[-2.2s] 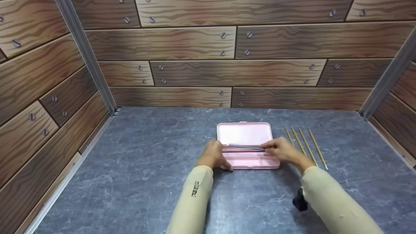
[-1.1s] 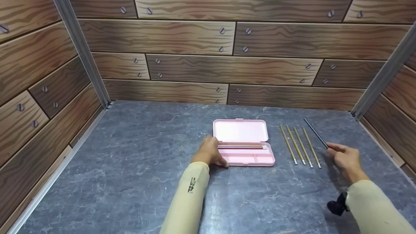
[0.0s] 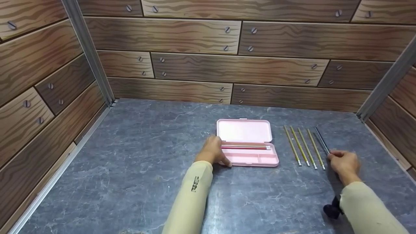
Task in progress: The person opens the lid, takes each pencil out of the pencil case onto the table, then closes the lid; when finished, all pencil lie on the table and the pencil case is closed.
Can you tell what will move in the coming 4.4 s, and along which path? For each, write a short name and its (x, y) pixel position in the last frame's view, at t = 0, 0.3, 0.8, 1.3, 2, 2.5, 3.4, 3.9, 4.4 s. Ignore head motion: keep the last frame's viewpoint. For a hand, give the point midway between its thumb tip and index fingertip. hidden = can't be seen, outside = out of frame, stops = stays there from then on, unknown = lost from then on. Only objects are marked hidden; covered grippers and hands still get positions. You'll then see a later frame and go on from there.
dark blue pencil: (324, 144) (323, 146) (324, 147) (323, 148) (332, 151) stops
right hand: (332, 156) (329, 158) (328, 158) (328, 157) (283, 145) (267, 150) (264, 155) stops

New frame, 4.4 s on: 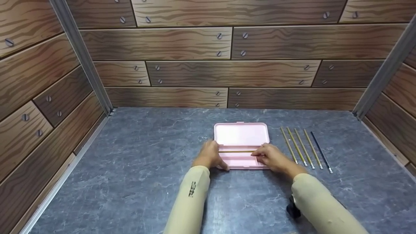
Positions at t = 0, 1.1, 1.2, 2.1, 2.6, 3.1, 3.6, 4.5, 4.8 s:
red pencil: hidden (238, 155) (239, 155) (281, 144) (319, 138) (338, 148) (338, 149) (343, 154) (343, 154)
right hand: (259, 159) (259, 158) (260, 158) (294, 153) (326, 153) (338, 163) (336, 163) (305, 146) (274, 147)

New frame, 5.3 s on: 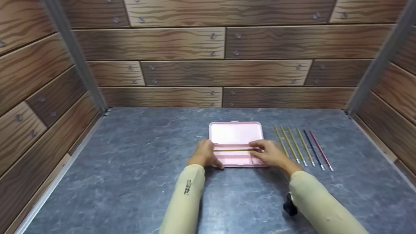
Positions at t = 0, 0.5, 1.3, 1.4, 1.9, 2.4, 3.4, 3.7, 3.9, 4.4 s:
yellow pencil: (235, 150) (235, 150) (234, 153) (234, 153) (233, 154) (235, 153) (236, 148) (246, 142) (252, 139) (276, 137)
right hand: (254, 151) (253, 152) (252, 158) (252, 158) (254, 159) (254, 158) (259, 154) (266, 150) (270, 149) (293, 148)

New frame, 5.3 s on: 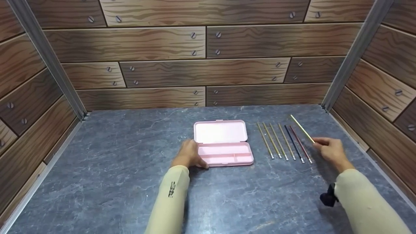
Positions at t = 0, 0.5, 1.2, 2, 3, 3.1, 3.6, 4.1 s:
yellow pencil: (304, 130) (306, 139) (306, 141) (306, 141) (308, 144) stops
pink pencil case with hinged lid: (222, 143) (222, 143) (222, 143) (222, 143) (222, 143) (226, 146) (226, 145) (227, 150)
right hand: (315, 144) (317, 151) (314, 153) (315, 152) (259, 127) (259, 126) (259, 126) (254, 136)

